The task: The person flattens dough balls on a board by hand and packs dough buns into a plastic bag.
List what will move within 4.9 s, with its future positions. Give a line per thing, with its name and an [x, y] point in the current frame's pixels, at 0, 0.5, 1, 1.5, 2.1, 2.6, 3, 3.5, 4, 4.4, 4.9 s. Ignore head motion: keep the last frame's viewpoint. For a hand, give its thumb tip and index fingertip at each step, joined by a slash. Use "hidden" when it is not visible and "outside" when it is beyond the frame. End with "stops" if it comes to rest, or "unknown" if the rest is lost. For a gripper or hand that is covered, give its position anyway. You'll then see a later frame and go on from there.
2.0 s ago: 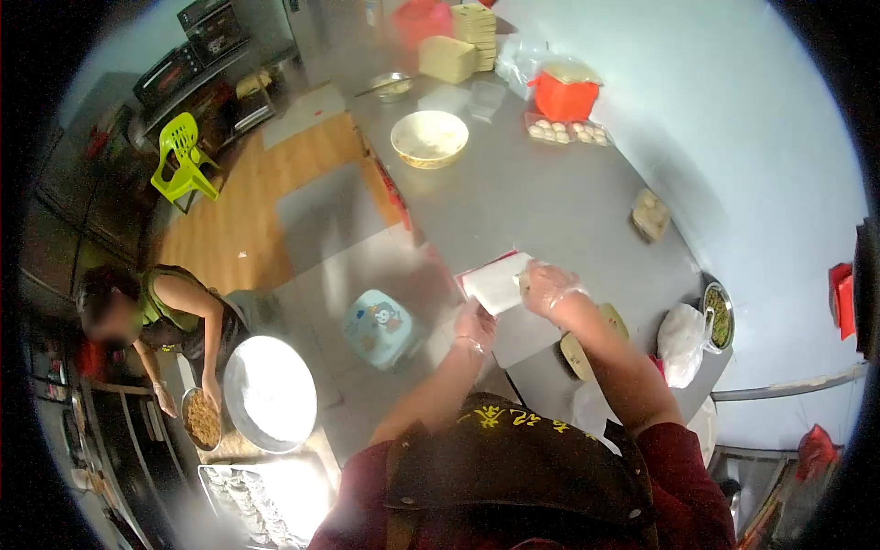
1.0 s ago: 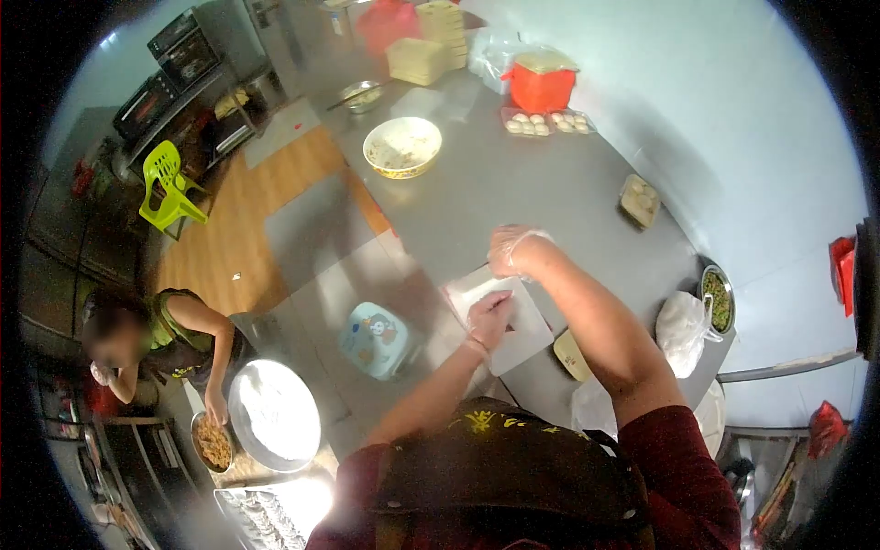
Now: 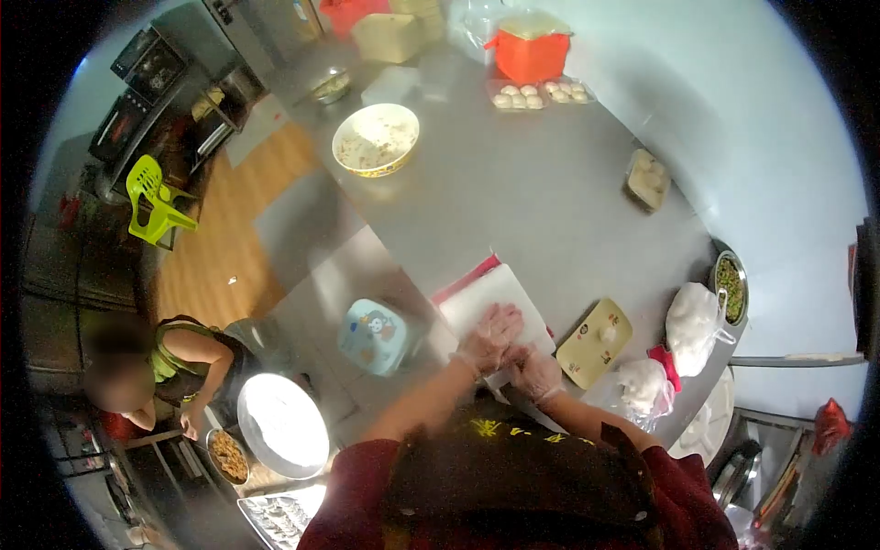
white hinged dough press lid: [495, 313] [489, 327] [475, 344] [457, 327] [463, 322] [464, 324] [463, 327] [463, 317] [490, 336] [455, 399] [455, 399]
left hand: [519, 344]/[515, 321] [512, 397]/[513, 376] [495, 388]/[491, 384] [453, 322]/[465, 317] [483, 300]/[476, 299] [482, 299]/[466, 301] [478, 302]/[469, 301] [504, 303]/[501, 295] [435, 386]/[433, 374] [477, 343]/[505, 327] [476, 331]/[522, 315]
right hand: [509, 361]/[519, 354] [503, 368]/[517, 355] [513, 350]/[522, 336] [492, 287]/[493, 280] [489, 275]/[490, 265] [487, 281]/[487, 274] [486, 283]/[486, 278] [485, 277]/[486, 271] [515, 371]/[522, 347] [482, 354]/[483, 321] [419, 387]/[389, 306]

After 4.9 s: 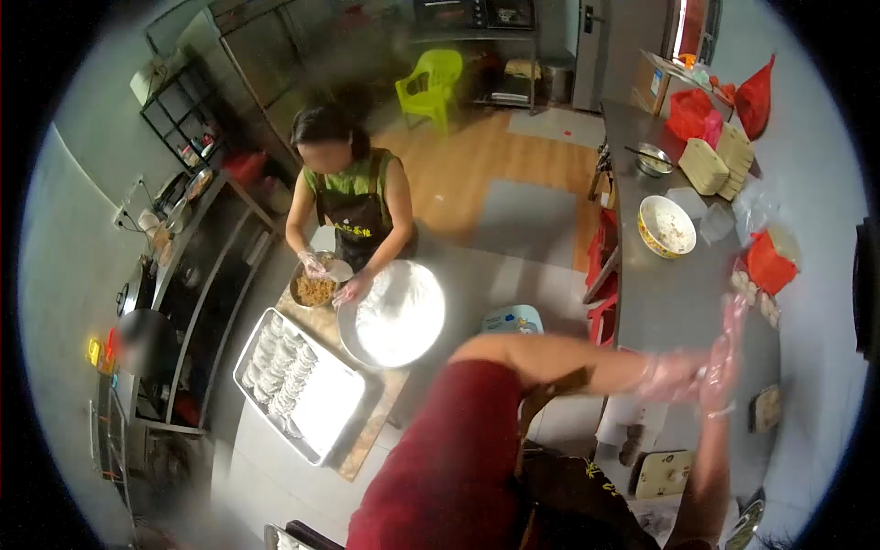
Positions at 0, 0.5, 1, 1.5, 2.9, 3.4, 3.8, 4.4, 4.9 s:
white hinged dough press lid: [633, 415] [633, 415] [633, 415] [640, 397] [640, 397] [640, 397] [644, 394] [640, 395] [660, 365]
left hand: [718, 353]/[730, 368] [766, 258]/[783, 273] [678, 351]/[707, 347] [613, 404]/[616, 394] [651, 421]/[661, 405] [656, 401]/[663, 389] [661, 398]/[668, 382] [612, 454]/[625, 441] [617, 402]/[617, 383]
right hand: [721, 336]/[727, 298] [749, 325]/[773, 258] [657, 372]/[661, 347] [620, 443]/[641, 430] [635, 425]/[648, 424] [623, 434]/[634, 441] [627, 430]/[639, 434] [621, 436]/[626, 433] [689, 362]/[691, 360]

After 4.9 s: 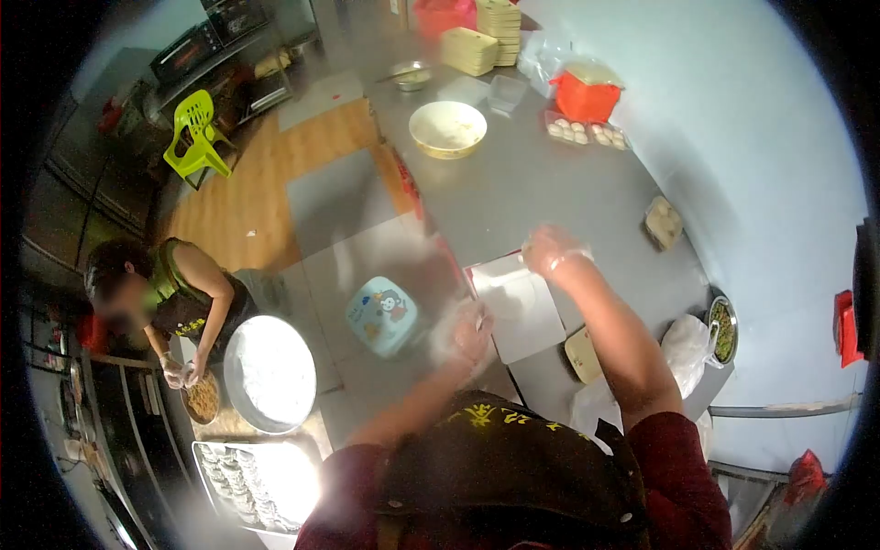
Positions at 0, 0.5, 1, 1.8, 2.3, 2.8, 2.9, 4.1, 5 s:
white hinged dough press lid: [503, 271] [501, 265] [512, 266] [497, 279] [517, 304] [517, 304] [517, 304] [517, 304] [503, 270]
flattened white dough wrapper: hidden [510, 293] [506, 300] [499, 312] [289, 451] [296, 456] [296, 456] hidden hidden
small white dough piece: hidden hidden hidden hidden hidden hidden hidden [546, 356] [504, 295]
left hand: [493, 323]/[483, 305] [485, 293]/[479, 288] [486, 291]/[484, 287] [493, 314]/[491, 314] [288, 438]/[290, 436] [256, 450]/[259, 447] [257, 452]/[260, 450] [557, 364]/[566, 346] [514, 300]/[512, 290]
right hand: [534, 249]/[537, 244] [537, 238]/[536, 234] [537, 237]/[534, 235] [531, 254]/[542, 247] [452, 340]/[451, 313] [385, 406]/[382, 388] [392, 405]/[387, 390] [555, 358]/[547, 351] [538, 239]/[540, 247]

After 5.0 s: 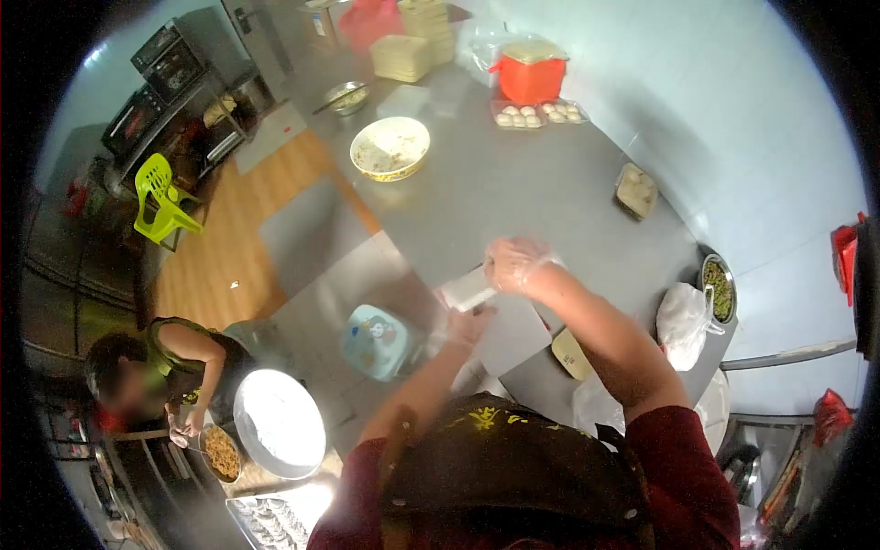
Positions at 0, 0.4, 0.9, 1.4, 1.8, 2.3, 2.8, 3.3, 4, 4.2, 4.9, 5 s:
white hinged dough press lid: [472, 289] [498, 309] [495, 307] [497, 312] [496, 313] [497, 307] [473, 293] [471, 287] [471, 290] stops
left hand: [491, 315]/[487, 304] [490, 323]/[491, 309] [521, 319]/[519, 291] [517, 312]/[511, 289] [515, 313]/[510, 290] [516, 393]/[516, 373] [496, 371]/[491, 362] [498, 347]/[489, 315] [477, 321]/[468, 315] [477, 312]/[468, 307] [483, 305]/[476, 298] [486, 310]/[486, 306]
right hand: [495, 258]/[500, 263] [510, 349]/[529, 344] [505, 342]/[520, 339] [512, 356]/[529, 347] [513, 355]/[528, 345] [507, 352]/[517, 339] [501, 276]/[500, 268] [505, 271]/[504, 269] [497, 262]/[495, 260] stops

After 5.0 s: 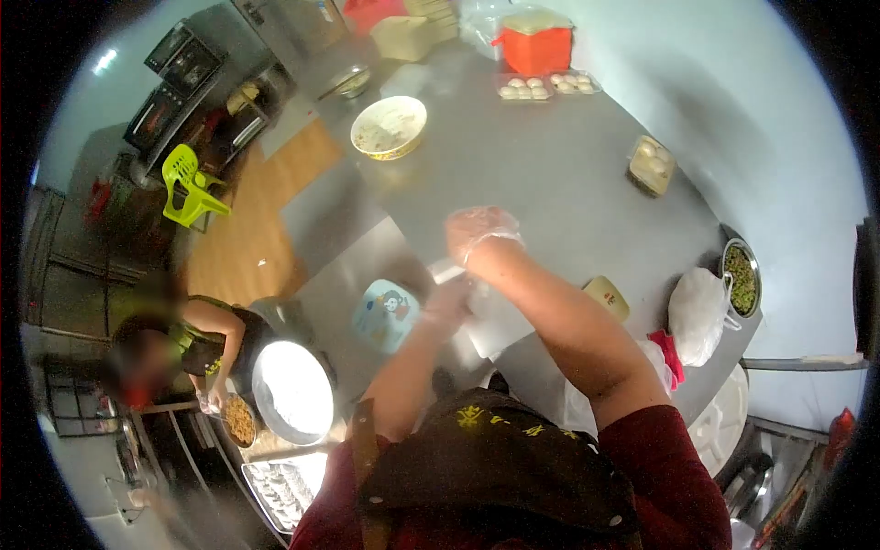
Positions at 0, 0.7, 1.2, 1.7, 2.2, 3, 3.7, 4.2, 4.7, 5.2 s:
white hinged dough press lid: [451, 269] [490, 293] stops
small white dough piece: [470, 297] [362, 417] [291, 497] [300, 535] [315, 530] hidden hidden hidden hidden hidden
large white dough lump: hidden hidden hidden hidden hidden hidden hidden hidden [634, 385] [659, 407]
left hand: [472, 287]/[475, 282] [356, 414]/[353, 407] [280, 501]/[286, 498] [289, 534]/[294, 533] [313, 540]/[316, 542] [363, 381]/[369, 385] [638, 364]/[640, 332] [617, 351]/[620, 337] [630, 354]/[626, 329] [625, 345]/[626, 326]
right hand: [470, 242]/[468, 239] [525, 327]/[526, 300] [349, 392]/[344, 374] [325, 416]/[319, 407] [327, 431]/[324, 420] [629, 380]/[643, 370] [625, 385]/[645, 370] [620, 376]/[638, 358] [620, 399]/[634, 381] [655, 414]/[661, 392]

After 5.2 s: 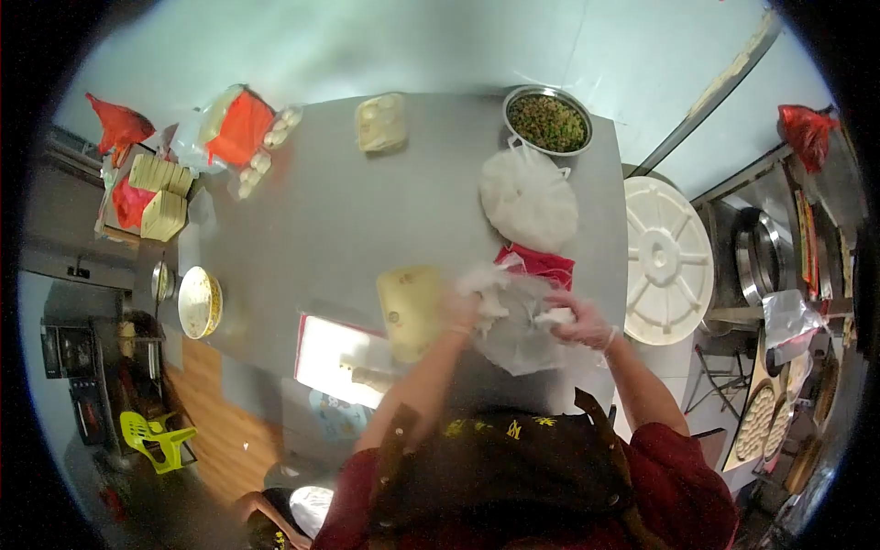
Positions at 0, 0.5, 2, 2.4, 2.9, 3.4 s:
clear plastic bag of dough: [512, 319] [511, 319] [486, 300] [486, 300] [486, 300] hidden
large white dough lump: [555, 318] [500, 327] [488, 323] [495, 308] [283, 428] hidden
left hand: [478, 293]/[465, 277] [479, 299]/[472, 288] [489, 310]/[485, 290] [477, 305]/[495, 295] [264, 432]/[269, 375] unknown
right hand: [555, 329]/[547, 301] [492, 332]/[487, 313] [485, 288]/[480, 290] [481, 330]/[491, 283] [278, 456]/[254, 399] unknown

